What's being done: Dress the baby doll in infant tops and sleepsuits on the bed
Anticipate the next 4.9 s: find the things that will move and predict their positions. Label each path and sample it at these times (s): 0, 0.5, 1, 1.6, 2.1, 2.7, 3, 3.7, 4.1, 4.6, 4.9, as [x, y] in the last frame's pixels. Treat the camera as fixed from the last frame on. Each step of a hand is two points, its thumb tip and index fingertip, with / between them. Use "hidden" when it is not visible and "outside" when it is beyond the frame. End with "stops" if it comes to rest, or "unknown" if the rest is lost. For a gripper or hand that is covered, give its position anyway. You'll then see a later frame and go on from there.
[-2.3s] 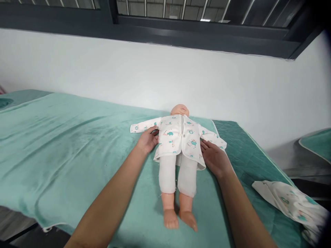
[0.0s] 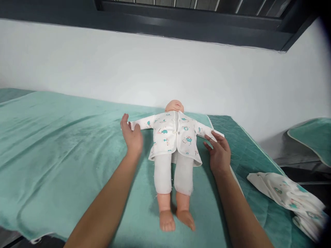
white printed infant pants: [290, 197] [290, 197] [257, 197] [221, 197] [224, 207] hidden hidden hidden hidden hidden [196, 233]
left hand: [137, 126]/[129, 115] [148, 126]/[146, 119] [163, 209]/[170, 198] [183, 215]/[189, 206] [186, 218]/[190, 202] unknown
right hand: [211, 140]/[215, 134] [205, 163]/[202, 154] unknown

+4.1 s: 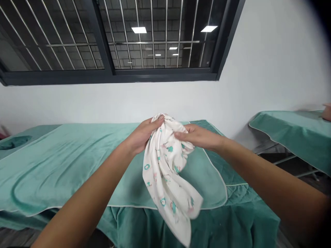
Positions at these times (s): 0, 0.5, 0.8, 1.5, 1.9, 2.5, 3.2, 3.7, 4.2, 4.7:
white printed infant pants: [168, 165] [174, 154] [173, 153] [169, 156] [170, 148] [165, 161] [168, 176] [171, 171] [171, 161] [173, 157]
left hand: [166, 118]/[170, 124] [172, 129]/[173, 131] [177, 140]/[180, 141] [170, 155]/[174, 149] [172, 133]/[175, 128] [173, 149]/[175, 149] [176, 163]/[176, 160] [180, 160]/[179, 158] [176, 151]/[177, 147] [179, 155]/[182, 145]
right hand: [177, 133]/[174, 141] [176, 141]/[171, 143] [179, 133]/[173, 133] [178, 139]/[172, 136] [182, 138]/[174, 136] [178, 144]/[173, 143] [178, 160]/[176, 160] [182, 157]/[179, 156] [185, 151]/[182, 150] [188, 148]/[184, 148]

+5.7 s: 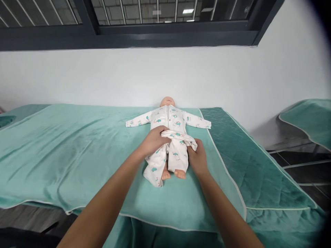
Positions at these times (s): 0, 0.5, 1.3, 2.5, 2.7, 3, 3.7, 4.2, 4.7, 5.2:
white printed infant pants: [170, 152] [163, 155] [163, 154] [164, 150] [165, 151] [164, 153] [165, 151] [165, 151] [171, 160] [176, 171]
left hand: [170, 139]/[171, 134] [156, 139]/[158, 139] [153, 137]/[151, 135] [158, 144]/[161, 138] [159, 143]/[159, 139] [155, 139]/[157, 138] [159, 145]/[160, 137] [155, 141]/[154, 136] [162, 151]/[160, 148] [168, 178]/[161, 169]
right hand: [188, 144]/[189, 141] [168, 146]/[168, 143] [166, 142]/[163, 141] [164, 130]/[160, 130] [163, 133]/[160, 134] [164, 148]/[158, 141] [164, 136]/[160, 132] [163, 140]/[159, 138] [166, 147]/[164, 145] [171, 157]/[166, 156]

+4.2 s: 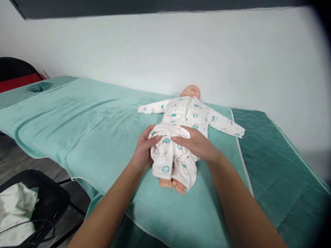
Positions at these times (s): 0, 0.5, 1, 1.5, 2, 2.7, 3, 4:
white printed infant pants: [173, 152] [175, 165] [176, 179] [175, 179] [173, 175] [173, 170] [172, 166] [173, 153]
left hand: [162, 136]/[162, 129] [167, 153]/[166, 146] [166, 194]/[161, 174] [161, 191]/[162, 181] [155, 174]/[155, 181] [153, 169]/[157, 170] [151, 155]/[153, 157] [157, 127]/[159, 126]
right hand: [173, 138]/[168, 134] [175, 147]/[172, 143] [178, 163]/[173, 158] [175, 164]/[173, 161] [173, 160]/[176, 160] [172, 153]/[171, 152] [174, 149]/[172, 148] [177, 132]/[177, 131]

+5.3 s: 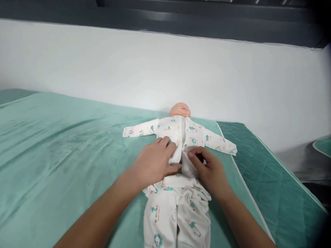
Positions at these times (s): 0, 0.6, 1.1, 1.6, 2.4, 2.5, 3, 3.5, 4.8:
white printed infant top: [181, 136] [189, 137] [191, 139] [208, 149] [209, 141] stops
white printed infant pants: [177, 208] [177, 208] [177, 208] [177, 208] [178, 208] [178, 208] [178, 209] [177, 199] [178, 194]
left hand: [180, 163]/[171, 157] [156, 130]/[154, 133] [136, 131]/[137, 135] [124, 143]/[125, 141] [160, 178]/[158, 176] [159, 184]/[159, 179] [157, 191]/[159, 183] [156, 160]/[154, 161] [156, 176]/[158, 161]
right hand: [191, 154]/[191, 157] [209, 144]/[209, 149] [199, 150]/[200, 151] [245, 167]/[246, 166] [207, 189]/[204, 187] [205, 190]/[204, 188] [205, 187]/[209, 190] [207, 176]/[210, 180] [204, 166]/[203, 162]

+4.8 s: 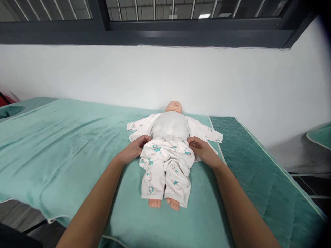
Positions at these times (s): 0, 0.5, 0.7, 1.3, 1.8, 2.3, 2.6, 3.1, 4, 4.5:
left hand: [150, 154]/[152, 144] [150, 151]/[148, 147] [149, 145]/[147, 143] [150, 140]/[154, 140] [148, 145]/[156, 141] [149, 147]/[157, 143] [150, 146]/[156, 142] [152, 133]/[155, 132] [161, 124]/[157, 126] [159, 122]/[155, 125]
right hand: [187, 147]/[187, 145] [188, 156]/[188, 153] [187, 153]/[188, 152] [188, 142]/[187, 143] [187, 142]/[185, 142] [188, 141]/[185, 142] [191, 139]/[189, 137] [186, 141]/[187, 140] [184, 133]/[186, 134] [184, 126]/[185, 129]

